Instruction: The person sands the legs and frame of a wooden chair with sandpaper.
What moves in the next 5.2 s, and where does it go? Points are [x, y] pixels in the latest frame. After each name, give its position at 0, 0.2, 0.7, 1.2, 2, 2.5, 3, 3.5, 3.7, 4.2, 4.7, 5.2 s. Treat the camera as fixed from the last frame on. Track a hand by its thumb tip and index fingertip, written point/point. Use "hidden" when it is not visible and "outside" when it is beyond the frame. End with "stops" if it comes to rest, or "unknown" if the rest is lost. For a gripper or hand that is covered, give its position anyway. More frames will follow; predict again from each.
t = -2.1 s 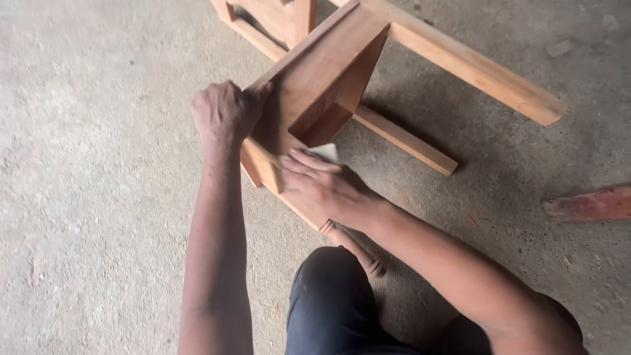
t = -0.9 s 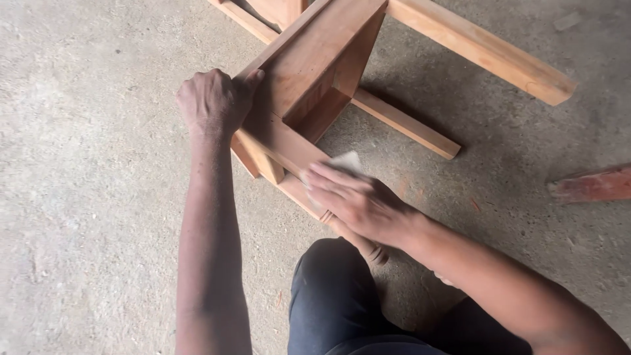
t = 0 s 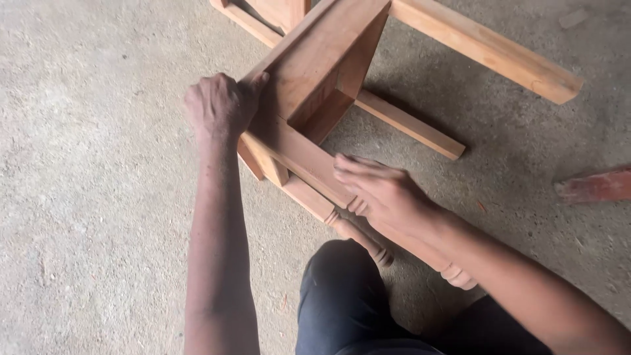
wooden chair: [320, 74] [317, 71] [325, 60] [343, 62] [365, 62] [320, 99] [281, 105] [275, 98] [268, 103] [270, 95] [272, 101] [282, 78]
piece of sandpaper: [343, 161] [299, 128] [341, 146] [398, 181] [348, 156] [339, 197] [281, 154] [235, 119] [278, 140] [251, 135] [231, 124] [220, 120]
left hand: [264, 77]/[229, 109] [269, 76]/[232, 101] [268, 70]/[232, 105] [255, 62]/[248, 87] [444, 219]/[403, 224] [332, 208]/[367, 172] [340, 186]/[372, 169] [338, 186]/[367, 168] [339, 186]/[372, 170] [338, 185]/[367, 170] [334, 186]/[365, 168] [331, 189]/[365, 172]
right hand: [352, 183]/[338, 174] [306, 146]/[301, 139] [350, 154]/[334, 151] [408, 176]/[385, 171] [357, 196]/[341, 200] [344, 210]/[324, 215] [290, 177]/[274, 176] [250, 150]/[243, 146] [287, 166]/[276, 158] [258, 162]/[249, 159] [248, 155]/[241, 151] [234, 131]/[219, 129]

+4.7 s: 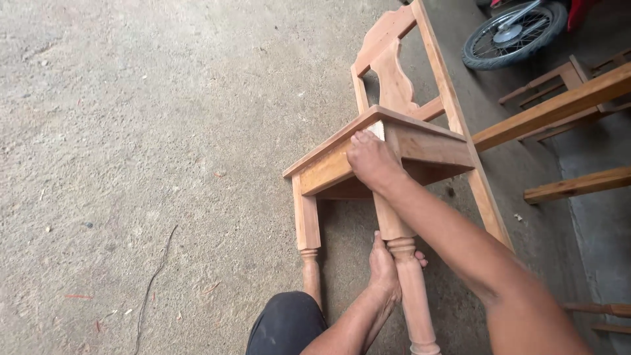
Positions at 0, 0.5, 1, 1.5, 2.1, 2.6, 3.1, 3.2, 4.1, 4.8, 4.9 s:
wooden chair: [399, 146] [423, 142] [423, 146] [412, 149] [425, 146] [430, 156] [412, 184] [427, 156] [445, 177] [483, 195] [482, 193]
piece of sandpaper: [374, 131] [380, 123] [402, 154] [407, 189] [398, 144] [393, 199] [357, 138] [378, 134] [395, 236] [403, 230] [387, 213]
left hand: [377, 232]/[412, 238] [376, 231]/[411, 240] [378, 230]/[401, 232] [378, 236]/[401, 236] [378, 238]/[406, 240] [360, 231]/[395, 238] [348, 236]/[388, 247] [348, 237]/[387, 245] [355, 270]/[397, 288] [383, 297]/[350, 256] [373, 281]/[342, 240]
right hand: [358, 157]/[355, 150] [378, 136]/[372, 126] [384, 161]/[378, 141] [397, 188]/[384, 173] [382, 145]/[373, 140] [400, 215]/[388, 203] [373, 144]/[353, 148] [372, 155]/[364, 157] [381, 263]/[372, 255] [406, 240]/[395, 234] [393, 220]/[385, 210]

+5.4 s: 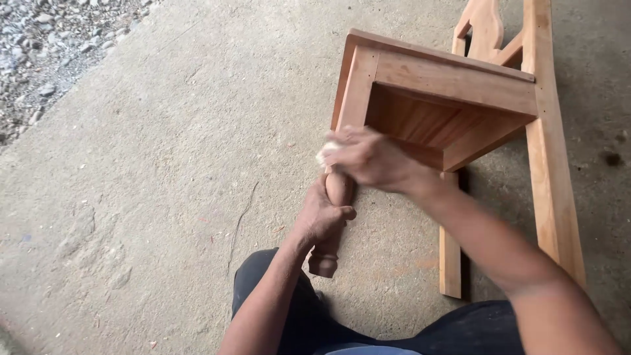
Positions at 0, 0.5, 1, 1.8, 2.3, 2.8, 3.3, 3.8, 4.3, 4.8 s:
piece of sandpaper: [328, 154] [329, 142] [333, 137] [340, 151] [320, 147] [362, 165] [327, 209] [325, 220] [341, 177] [364, 156]
left hand: [352, 211]/[338, 179] [351, 212]/[336, 173] [349, 211]/[334, 170] [345, 209]/[332, 172] [345, 209]/[331, 180] [347, 211]/[330, 179] [297, 192]/[273, 160] [240, 176]/[235, 168] [268, 181]/[268, 174] [322, 183]/[340, 197]
right hand: [327, 159]/[326, 158] [330, 159]/[322, 163] [332, 157]/[325, 158] [337, 165]/[331, 163] [312, 170]/[311, 173] [376, 172]/[368, 170] [331, 225]/[316, 219] [302, 252]/[300, 239] [345, 191]/[333, 175] [338, 170]/[332, 155]

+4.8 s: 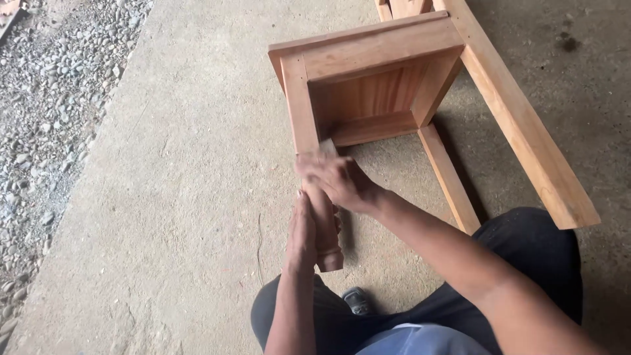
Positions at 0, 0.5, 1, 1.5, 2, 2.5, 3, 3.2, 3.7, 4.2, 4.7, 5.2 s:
wooden chair: [370, 74] [370, 81] [371, 76] [375, 69] [371, 71] [367, 74] [353, 72] [353, 73] [346, 75] [344, 73] stops
piece of sandpaper: [323, 151] [336, 176] [331, 146] [311, 124] [298, 98] [293, 99] [296, 132] [292, 134] [270, 176] [276, 170] [276, 167] [276, 163]
left hand: [299, 190]/[324, 196] [297, 191]/[330, 205] [299, 189]/[304, 178] [301, 187]/[312, 176] [301, 185]/[319, 188] [298, 186]/[313, 181] [294, 189]/[321, 189] [297, 187]/[330, 187] [309, 186]/[336, 181] stops
right hand: [306, 173]/[296, 163] [344, 168]/[332, 167] [340, 155]/[326, 145] [316, 135]/[307, 124] [305, 102]/[290, 100] [298, 106]/[292, 100] [294, 143]/[286, 139] [291, 141]/[284, 140] [276, 188]/[266, 187] [284, 187]/[287, 183] [284, 186]/[282, 183] [280, 182]/[285, 176]

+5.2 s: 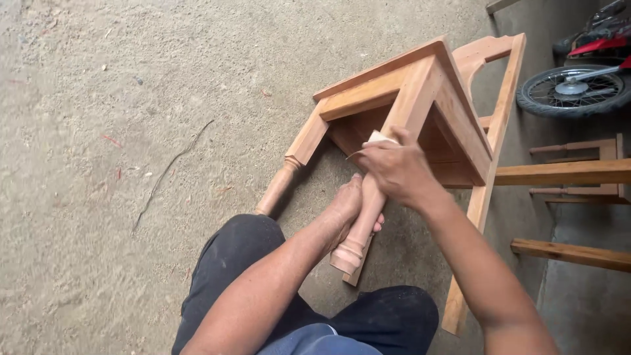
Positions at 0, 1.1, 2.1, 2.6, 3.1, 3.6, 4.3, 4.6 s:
wooden chair: [424, 110] [428, 113] [464, 137] [452, 129] [428, 112] [433, 115] [440, 107] [448, 113]
piece of sandpaper: [377, 142] [390, 167] [416, 203] [411, 203] [378, 153] [359, 155] [422, 182] [394, 164]
left hand: [358, 176]/[379, 197] [359, 171]/[382, 191] [408, 214]/[386, 210] [392, 203]/[382, 190] [390, 216]/[375, 204] [387, 216]/[377, 201] stops
right hand: [363, 161]/[364, 157] [406, 175]/[392, 166] [416, 223]/[423, 214] [417, 206]/[404, 198] [372, 166]/[388, 152] [360, 152]/[368, 147] [424, 175]/[428, 177] [383, 155]/[398, 165]

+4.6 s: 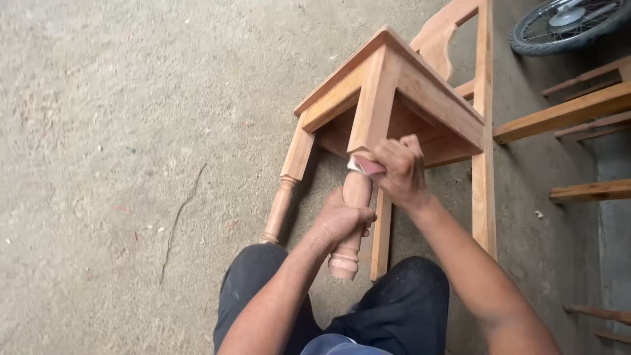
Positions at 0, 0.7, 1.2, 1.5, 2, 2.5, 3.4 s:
wooden chair: [404, 102] [460, 124] [465, 125] [461, 130] [460, 127] [472, 133] [407, 127]
piece of sandpaper: [365, 166] [364, 156] [385, 160] [372, 156] [394, 165] [362, 186] [336, 203]
left hand: [372, 216]/[365, 200] [378, 216]/[358, 181] [375, 213]/[352, 182] [374, 212]/[354, 187] [369, 214]/[349, 185] [359, 241]/[348, 226] [320, 233]/[346, 225]
right hand: [352, 160]/[370, 165] [356, 151]/[365, 136] [388, 148]/[387, 159] [373, 139]/[374, 150] [392, 155]/[401, 160] [355, 187]/[371, 194] [328, 225]/[344, 210]

